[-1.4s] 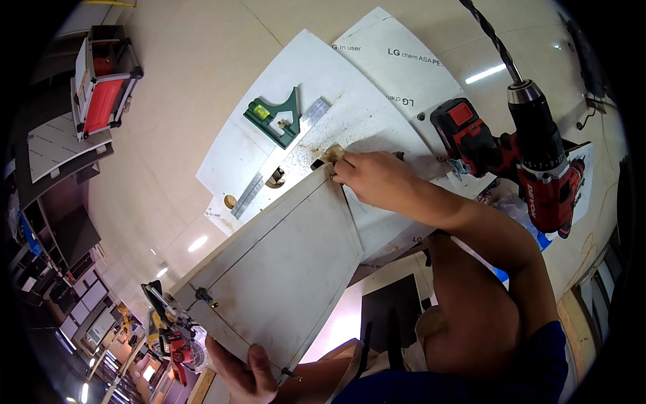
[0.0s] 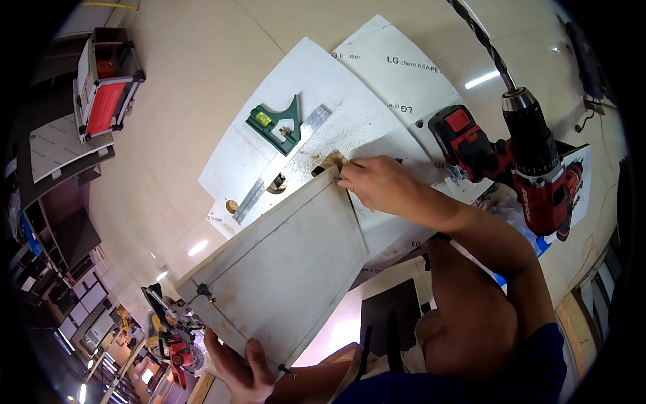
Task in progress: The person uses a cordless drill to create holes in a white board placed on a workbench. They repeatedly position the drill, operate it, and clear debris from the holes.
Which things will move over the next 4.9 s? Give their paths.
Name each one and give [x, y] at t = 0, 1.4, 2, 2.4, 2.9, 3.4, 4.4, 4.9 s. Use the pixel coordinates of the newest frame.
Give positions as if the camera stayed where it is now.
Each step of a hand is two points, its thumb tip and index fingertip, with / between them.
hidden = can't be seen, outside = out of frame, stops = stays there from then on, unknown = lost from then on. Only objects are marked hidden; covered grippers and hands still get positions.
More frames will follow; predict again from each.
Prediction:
white board with pencil lines: [280, 278] [278, 271] [278, 271] [277, 268] [280, 267] [290, 264] [317, 239] [327, 243]
small metal connector pin: [338, 181] [337, 180] [342, 185] [350, 188] [353, 185] [359, 171] [371, 142] [352, 153]
left hand: [255, 341]/[218, 314] [245, 336]/[209, 313] [246, 335]/[212, 312] [245, 337]/[209, 316] [247, 330]/[214, 310] [251, 318]/[224, 301] [272, 286]/[262, 277] [277, 280]/[262, 260]
right hand: [343, 186]/[353, 180] [342, 183]/[354, 178] [348, 188]/[360, 181] [360, 193]/[369, 187] [357, 190]/[370, 187] [360, 177]/[375, 175] [378, 151]/[387, 152] [472, 254]/[480, 246]

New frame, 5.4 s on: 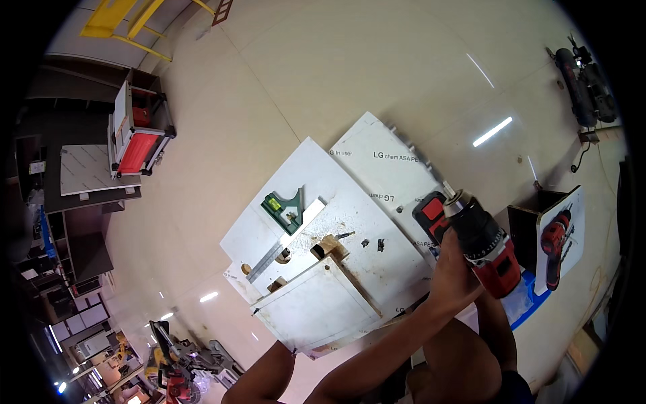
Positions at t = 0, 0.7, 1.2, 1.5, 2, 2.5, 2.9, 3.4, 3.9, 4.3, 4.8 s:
red and black cordless drill with long bit: [476, 247] [241, 345] [260, 345] [269, 333] [280, 319] stops
left hand: [493, 270]/[474, 226] [253, 357]/[251, 333] [271, 349]/[272, 335] [279, 345]/[279, 331] [286, 336]/[286, 320] [285, 337]/[286, 320] [284, 336]/[284, 321] [284, 333]/[285, 320] [286, 334]/[289, 318] [282, 333]/[284, 317] [280, 332]/[283, 318]
right hand: [458, 270]/[450, 249] [370, 323]/[359, 321] [350, 323]/[341, 320] [349, 321]/[343, 316] stops

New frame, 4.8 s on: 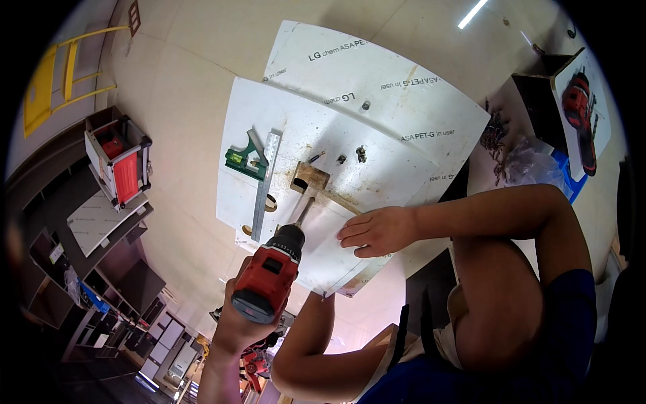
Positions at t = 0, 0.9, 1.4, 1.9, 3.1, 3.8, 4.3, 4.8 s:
red and black cordless drill with long bit: [268, 278] [268, 278] [268, 277] [268, 277] [267, 278] [269, 279] [273, 286] [225, 313]
left hand: [281, 291]/[278, 275] [283, 292]/[280, 276] [282, 290]/[280, 276] [284, 292]/[281, 277] [285, 291]/[281, 276] [285, 293]/[281, 276] [290, 297]/[284, 283] [234, 313]/[231, 298]

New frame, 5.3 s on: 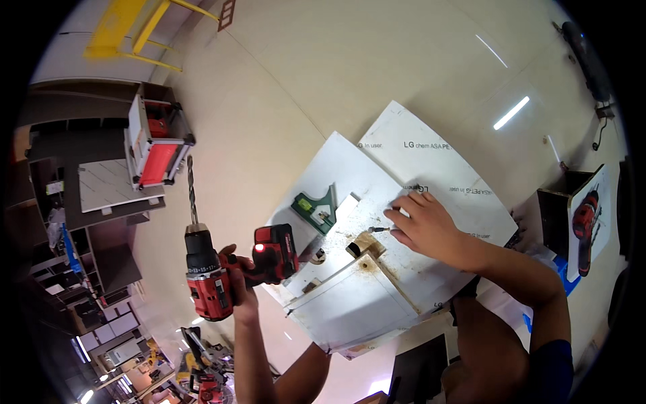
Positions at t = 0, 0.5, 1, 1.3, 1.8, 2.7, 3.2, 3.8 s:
red and black cordless drill with long bit: [227, 278] [237, 266] [242, 277] [241, 275] [245, 275] [239, 277] stops
small metal connector pin: [378, 229] [376, 234] [370, 264] [368, 265] [373, 260] [366, 266] [364, 267] [356, 265]
left hand: [236, 268]/[230, 247] [254, 273]/[237, 240] [261, 279]/[257, 251] [262, 276]/[261, 251] [268, 272]/[268, 257] [296, 344]/[289, 334] [358, 275]/[346, 280] [347, 270]/[339, 277]
right hand: [395, 232]/[391, 219] [388, 240]/[388, 235] [382, 271]/[380, 268] [378, 270]/[377, 267] [388, 262]/[377, 263] [410, 263]/[400, 255] [404, 311]/[400, 305] [401, 317]/[387, 287]

